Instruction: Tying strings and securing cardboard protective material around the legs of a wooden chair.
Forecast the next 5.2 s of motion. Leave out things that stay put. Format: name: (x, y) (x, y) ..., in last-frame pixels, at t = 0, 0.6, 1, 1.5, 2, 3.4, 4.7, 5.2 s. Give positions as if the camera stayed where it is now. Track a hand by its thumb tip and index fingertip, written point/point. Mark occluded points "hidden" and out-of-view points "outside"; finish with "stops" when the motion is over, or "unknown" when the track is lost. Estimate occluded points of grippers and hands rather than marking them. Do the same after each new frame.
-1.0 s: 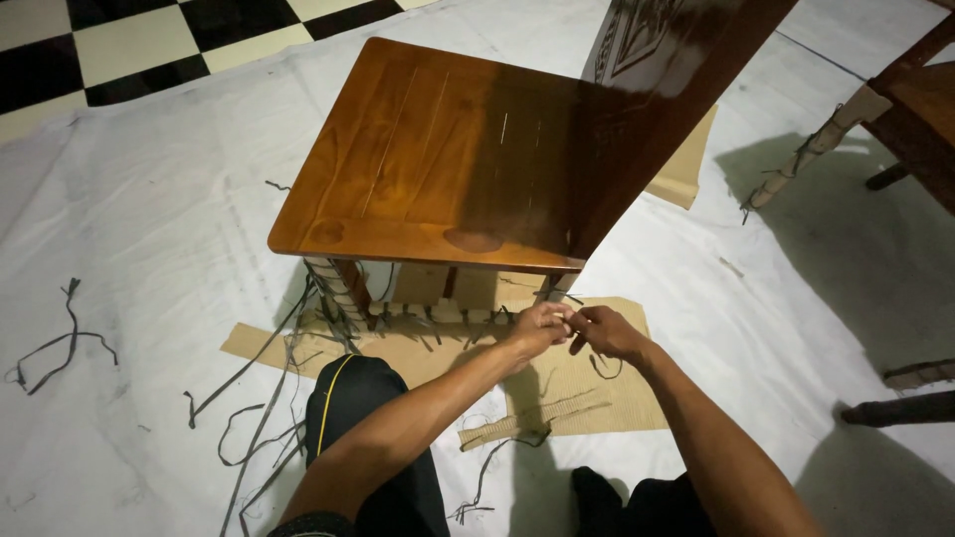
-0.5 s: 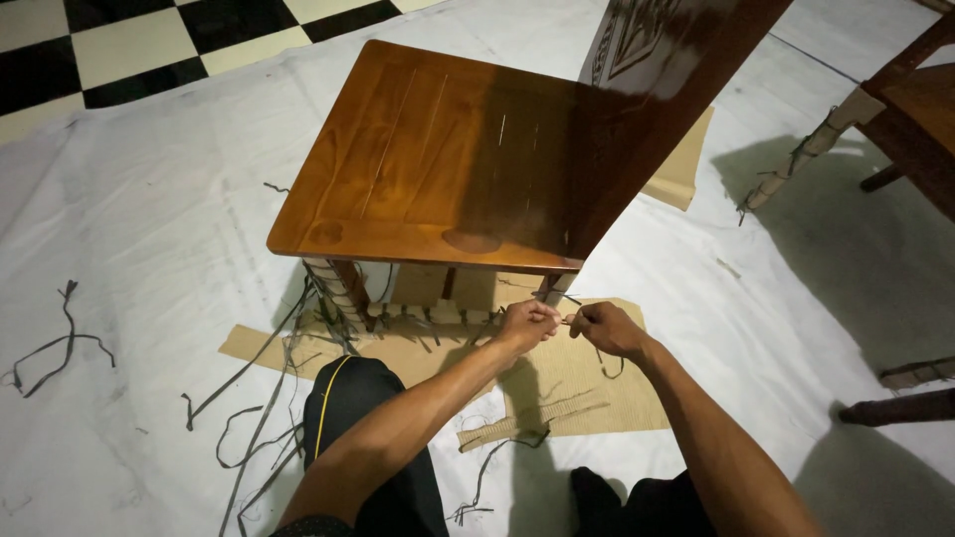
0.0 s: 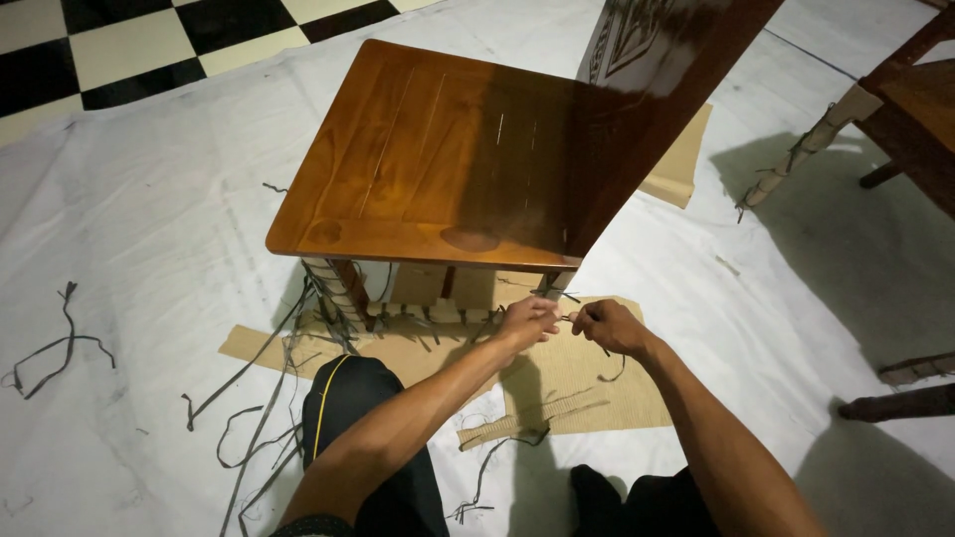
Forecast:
dark gray string: (575, 321) (572, 322) (577, 318) (569, 337) (550, 335) (564, 312) (573, 310) (575, 317)
left hand: (557, 313)/(552, 308) (551, 312)/(549, 308) (539, 311)/(538, 305) (510, 335)/(512, 340) (523, 344)/(530, 323) (539, 293)/(530, 307) (537, 302)/(525, 305) (542, 317)/(536, 323)
right hand: (578, 319)/(574, 336) (577, 325)/(572, 338) (591, 322)/(585, 335) (597, 331)/(595, 345) (567, 335)/(572, 348) (571, 311)/(578, 327) (592, 309)/(597, 328) (599, 313)/(603, 332)

